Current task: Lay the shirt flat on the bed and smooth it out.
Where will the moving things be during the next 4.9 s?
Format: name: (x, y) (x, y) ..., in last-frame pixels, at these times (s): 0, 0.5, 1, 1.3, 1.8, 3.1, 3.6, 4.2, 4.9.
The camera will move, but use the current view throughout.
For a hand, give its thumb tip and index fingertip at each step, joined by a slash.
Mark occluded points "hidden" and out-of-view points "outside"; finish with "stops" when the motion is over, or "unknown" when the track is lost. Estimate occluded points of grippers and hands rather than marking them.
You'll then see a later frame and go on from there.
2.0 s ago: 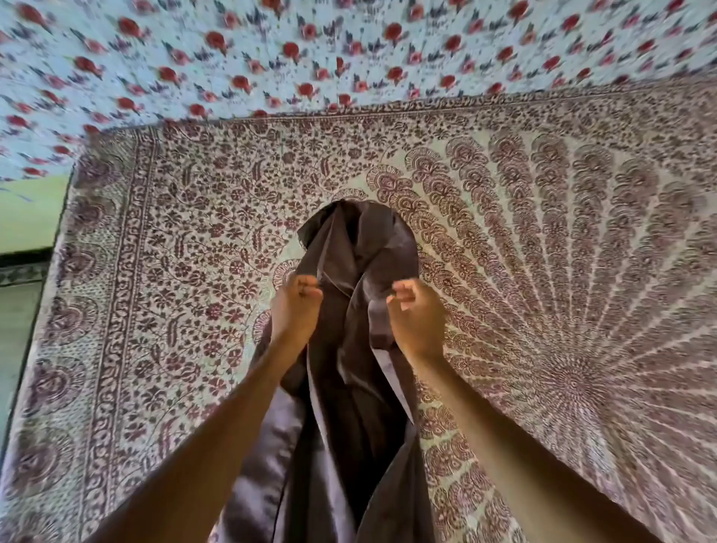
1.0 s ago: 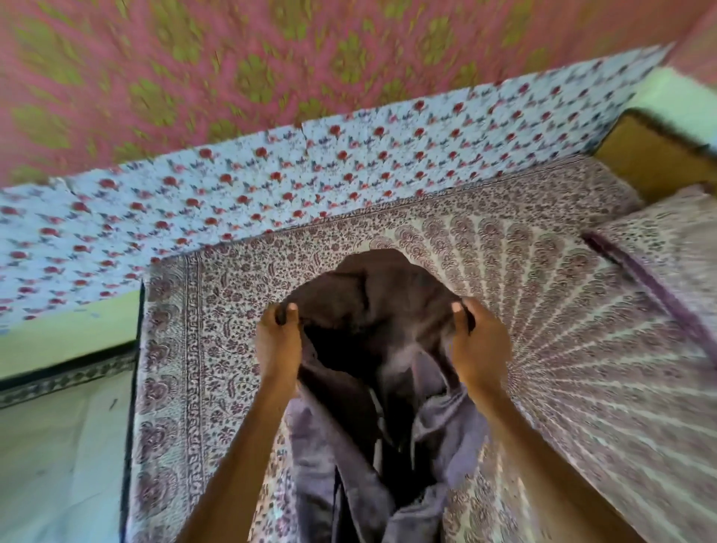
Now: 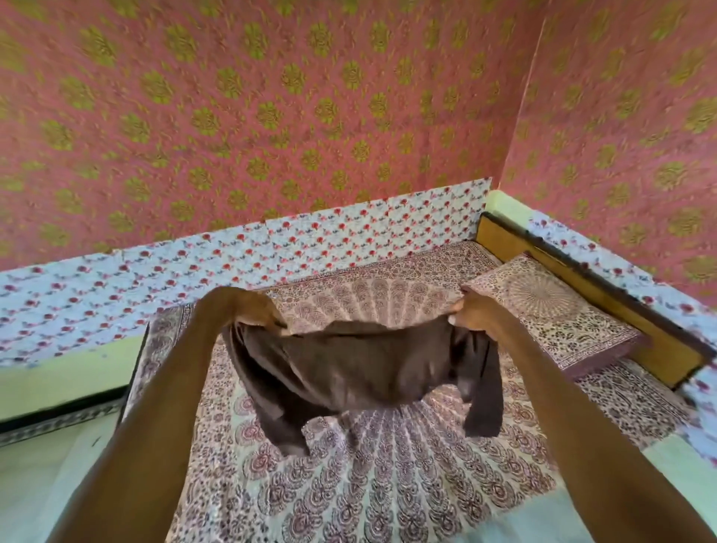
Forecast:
dark brown long-sleeved shirt: (364, 369) (380, 378) (370, 368) (369, 394) (369, 365) (379, 376) (384, 373) (385, 373) (374, 368)
left hand: (283, 333)/(282, 335) (302, 278)/(298, 287) (315, 301)/(313, 306) (329, 339)/(327, 341) (324, 322)/(322, 321) (395, 346)/(390, 326) (396, 346)/(393, 320) (383, 342)/(379, 331) (313, 329)/(305, 326)
right hand: (453, 319)/(460, 316) (459, 291)/(456, 288) (433, 314)/(432, 314) (414, 337)/(413, 338) (402, 319)/(403, 320) (429, 334)/(430, 335) (441, 335)/(443, 332) (403, 341)/(404, 332) (344, 339)/(353, 331)

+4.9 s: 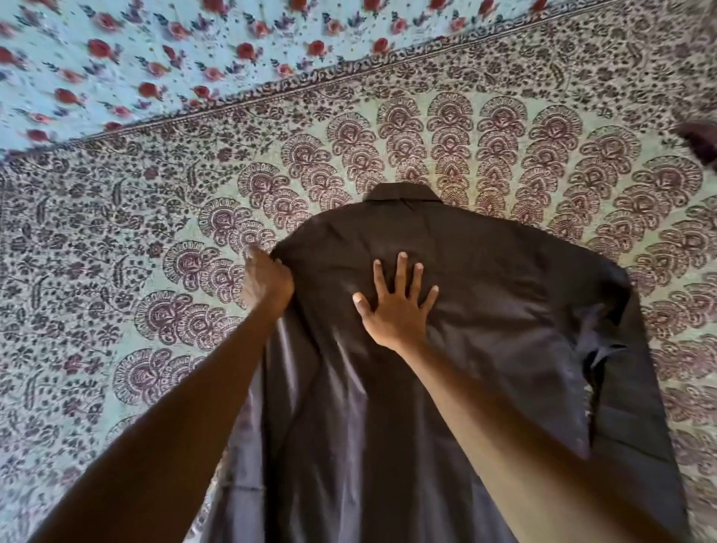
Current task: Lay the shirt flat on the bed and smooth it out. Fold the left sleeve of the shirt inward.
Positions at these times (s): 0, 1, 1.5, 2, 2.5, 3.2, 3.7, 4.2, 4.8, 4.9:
dark brown long-sleeved shirt: (431, 386) (405, 423) (409, 455) (385, 509) (377, 542) (383, 535) outside outside outside outside
left hand: (274, 262)/(255, 250) (222, 303)/(228, 287) (215, 506)/(200, 465) outside outside outside outside outside outside outside
right hand: (356, 292)/(378, 262) (362, 330)/(378, 300) outside outside outside outside outside outside outside outside

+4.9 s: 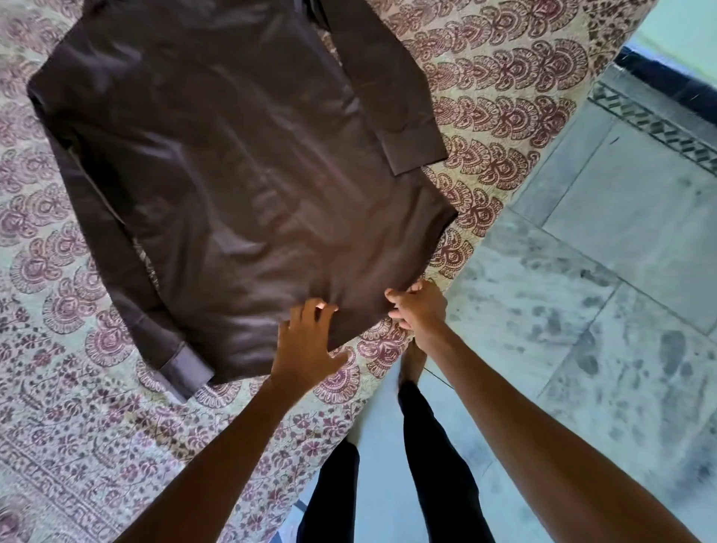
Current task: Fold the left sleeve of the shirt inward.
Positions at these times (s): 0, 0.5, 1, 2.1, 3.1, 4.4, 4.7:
dark brown long-sleeved shirt: (252, 168) (252, 168) (248, 176) (246, 175) (246, 181) (247, 159) (236, 163)
left hand: (348, 351)/(331, 311) (301, 309)/(305, 301) (345, 341)/(333, 315) (309, 310)/(314, 297) (305, 319)/(317, 309) (346, 283)/(346, 270) (234, 337)/(208, 337)
right hand: (384, 291)/(398, 296) (383, 298)/(377, 306) (368, 327)/(367, 326) (354, 320)/(358, 332) (346, 326)/(352, 327) (444, 224)/(446, 207) (323, 300)/(317, 285)

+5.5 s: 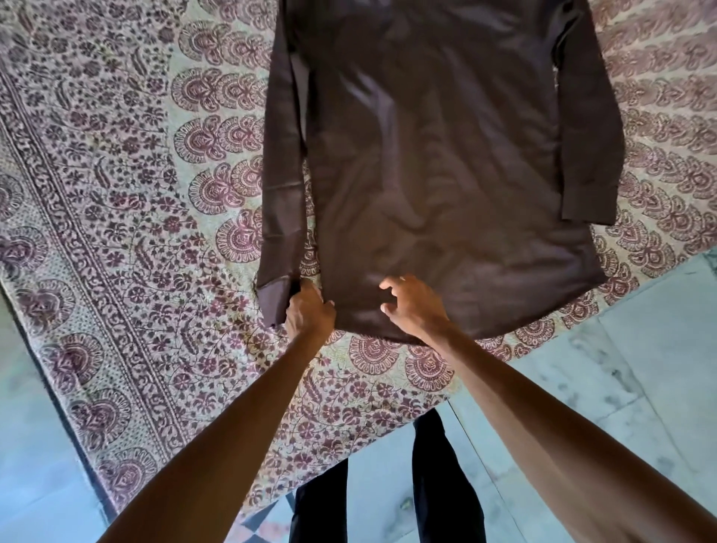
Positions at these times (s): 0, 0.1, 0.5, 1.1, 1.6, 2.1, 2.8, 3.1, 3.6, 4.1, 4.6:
dark brown long-sleeved shirt: (431, 134) (434, 134) (427, 135) (419, 108) (408, 91) (394, 85) (382, 77) (353, 73) (319, 86) (413, 102) (422, 103)
left hand: (329, 300)/(316, 294) (329, 285)/(321, 274) (301, 219)/(258, 202) (211, 113)/(217, 130) (205, 93)/(181, 54) (137, 70)/(127, 54) (173, 110)/(163, 113) (80, 115)/(59, 124) (78, 129)/(56, 118) (204, 71)/(198, 47) (171, 72)/(141, 56)
right hand: (383, 305)/(381, 283) (382, 290)/(381, 275) (347, 220)/(344, 215) (305, 69)/(294, 66) (258, 67)/(255, 43) (234, 48)/(253, 20) (194, 63)/(198, 47) (167, 78)/(190, 50) (116, 112)/(129, 75) (262, 44)/(257, 19) (274, 46)/(280, 18)

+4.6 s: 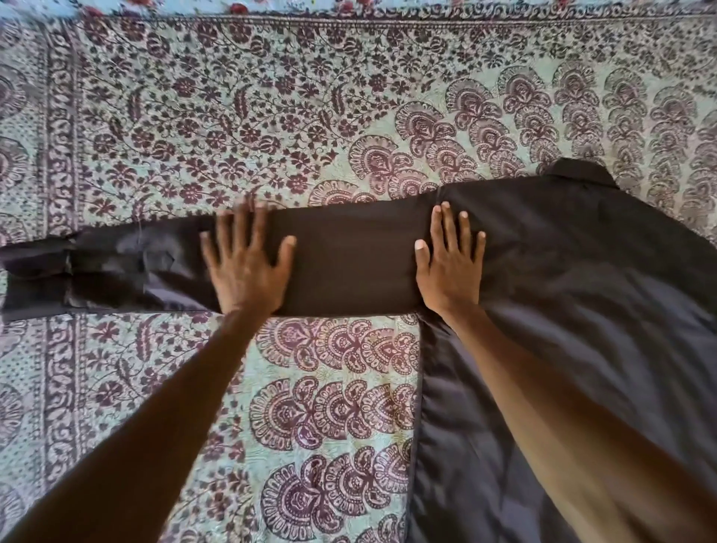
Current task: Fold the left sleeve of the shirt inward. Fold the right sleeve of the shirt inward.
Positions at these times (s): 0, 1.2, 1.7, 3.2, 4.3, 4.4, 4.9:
dark brown long-sleeved shirt: (583, 386) (579, 421) (579, 421) (643, 428) outside outside outside
left hand: (290, 240)/(261, 206) (361, 343)/(373, 333) (659, 443)/(641, 382) outside outside outside outside
right hand: (422, 244)/(439, 213) (449, 345)/(437, 335) (712, 429)/outside outside outside outside outside

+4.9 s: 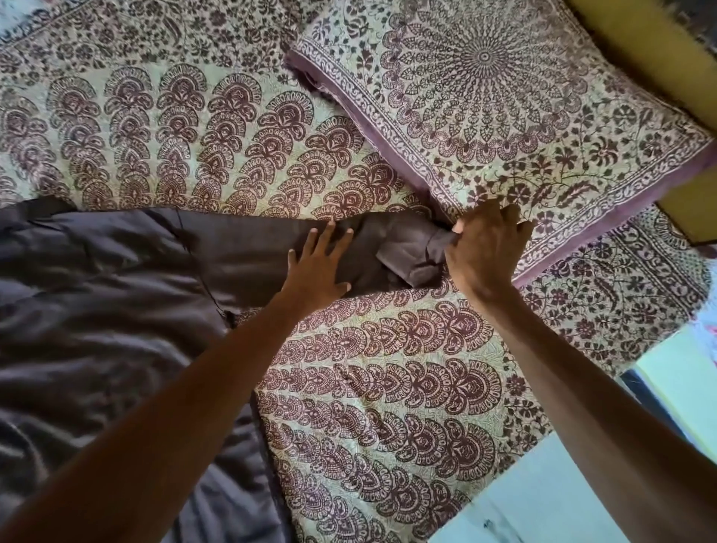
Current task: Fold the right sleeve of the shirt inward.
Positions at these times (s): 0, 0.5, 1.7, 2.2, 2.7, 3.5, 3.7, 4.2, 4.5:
dark brown long-sleeved shirt: (112, 403) (125, 391) (86, 398) (88, 395) (91, 380) (102, 372) (106, 368) (132, 359) (131, 364)
left hand: (349, 286)/(349, 227) (343, 284)/(347, 227) (222, 247)/(211, 220) (221, 245)/(217, 213) (188, 217)/(198, 204) (182, 250)/(174, 216) (201, 260)/(184, 217) (332, 267)/(324, 229) (335, 265)/(326, 223)
right hand: (462, 232)/(473, 228) (394, 269)/(411, 249) (314, 253)/(336, 227) (375, 239)/(419, 233) (325, 230)/(355, 213) (266, 256)/(281, 221) (376, 247)/(410, 223) (416, 266)/(445, 236) (449, 288)/(462, 253)

